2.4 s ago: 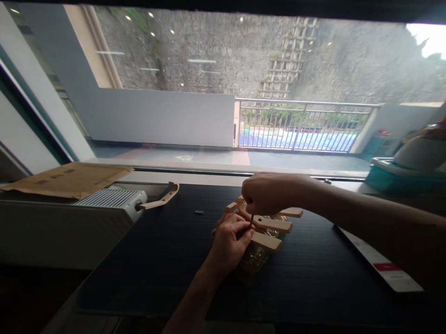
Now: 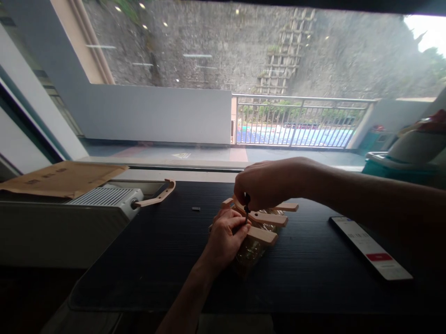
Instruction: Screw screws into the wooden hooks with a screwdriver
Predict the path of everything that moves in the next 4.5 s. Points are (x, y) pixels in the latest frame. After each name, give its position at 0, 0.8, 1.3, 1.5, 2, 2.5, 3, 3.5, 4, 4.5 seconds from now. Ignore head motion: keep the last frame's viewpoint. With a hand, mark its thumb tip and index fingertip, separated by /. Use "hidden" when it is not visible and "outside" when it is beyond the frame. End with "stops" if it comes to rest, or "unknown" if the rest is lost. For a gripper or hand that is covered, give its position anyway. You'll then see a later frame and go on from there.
right hand: (256, 205)/(252, 212) (259, 207)/(255, 215) (252, 205)/(261, 205) (252, 204)/(262, 206) (254, 203)/(256, 211) (253, 201)/(250, 206) (248, 204)/(259, 206) (249, 203)/(256, 207) (255, 210)/(257, 217) (255, 212)/(256, 219)

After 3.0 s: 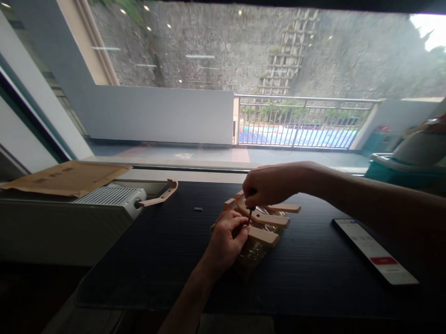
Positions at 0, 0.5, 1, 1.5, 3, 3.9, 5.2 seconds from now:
right hand: (251, 204)/(262, 206) (252, 203)/(258, 208) (258, 210)/(260, 218) (258, 212)/(259, 219) (263, 202)/(265, 209) (255, 204)/(263, 207) (249, 200)/(254, 202)

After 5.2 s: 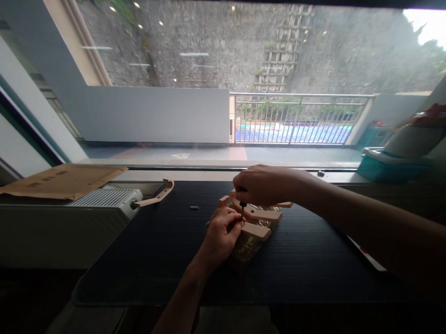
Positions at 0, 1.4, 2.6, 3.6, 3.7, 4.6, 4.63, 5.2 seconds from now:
black-handled screwdriver: (242, 204) (242, 200) (240, 200) (241, 200) (238, 202) (244, 188) stops
tape-wrapped brown block: (248, 243) (248, 243) (248, 243) (248, 243) (248, 243) (249, 229) (249, 230) (252, 232)
left hand: (243, 222)/(247, 222) (241, 238)/(241, 227) (241, 238)/(246, 225) (241, 238)/(247, 225) (241, 238)/(246, 226) (244, 213)/(248, 216) stops
right hand: (241, 197)/(246, 198) (244, 195)/(242, 198) (242, 198)/(242, 200) (238, 196)/(243, 200) (233, 198)/(240, 199) (237, 185)/(238, 186) (237, 185)/(239, 185) (238, 184)/(236, 177)

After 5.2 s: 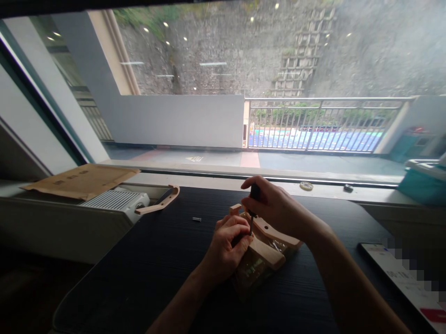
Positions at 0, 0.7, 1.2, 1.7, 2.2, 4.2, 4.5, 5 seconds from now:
black-handled screwdriver: (253, 204) (254, 206) (258, 206) (258, 204) (257, 205) (257, 221) (256, 213) (257, 214)
right hand: (245, 202)/(243, 192) (246, 203)/(245, 196) (253, 207)/(249, 197) (255, 208)/(246, 195) (255, 207)/(246, 195) (264, 223)/(262, 233) (261, 215)/(251, 216) (263, 212)/(260, 212)

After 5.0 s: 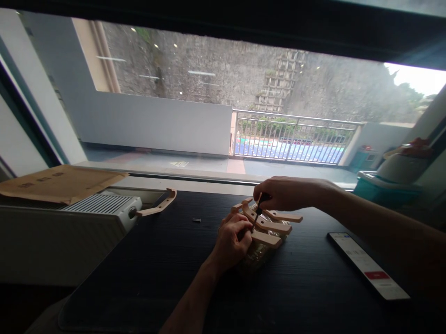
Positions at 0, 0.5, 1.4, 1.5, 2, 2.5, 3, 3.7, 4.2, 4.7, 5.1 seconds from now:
black-handled screwdriver: (259, 208) (258, 210) (259, 210) (260, 209) (258, 208) (259, 206) (259, 205) (260, 211) (265, 214) stops
curved wooden hook: (278, 216) (278, 216) (278, 216) (278, 216) (278, 216) (278, 216) (278, 216) (278, 216) (257, 208) stops
left hand: (250, 230)/(256, 231) (250, 231)/(257, 231) (254, 241)/(255, 233) (254, 242)/(255, 233) (255, 241)/(254, 232) (253, 236)/(255, 231) (250, 230)/(255, 230) (237, 217)/(234, 205) (246, 225)/(240, 215) (247, 228)/(244, 221) (247, 228)/(243, 223)
right hand: (265, 206)/(261, 206) (260, 203)/(262, 209) (263, 206)/(260, 210) (263, 205)/(261, 210) (260, 204)/(259, 208) (263, 204)/(259, 206) (263, 204)/(257, 205) (262, 209)/(260, 214) (269, 212)/(264, 216) (273, 212)/(269, 214) (270, 211)/(269, 212)

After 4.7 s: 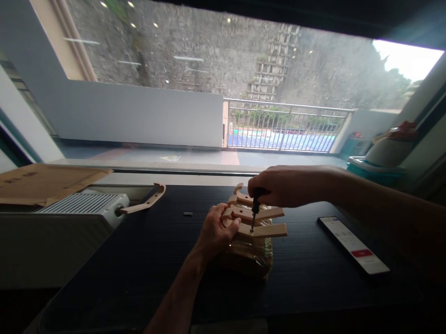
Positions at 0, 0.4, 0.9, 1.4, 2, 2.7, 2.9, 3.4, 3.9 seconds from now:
left hand: (238, 220)/(234, 212) (237, 220)/(233, 215) (237, 220)/(234, 216) (244, 233)/(234, 217) (234, 216)/(232, 217) (234, 211)/(231, 197) (241, 217)/(233, 197) stops
right hand: (262, 202)/(257, 205) (258, 202)/(258, 203) (258, 199)/(261, 204) (259, 198)/(258, 204) (265, 199)/(266, 201) stops

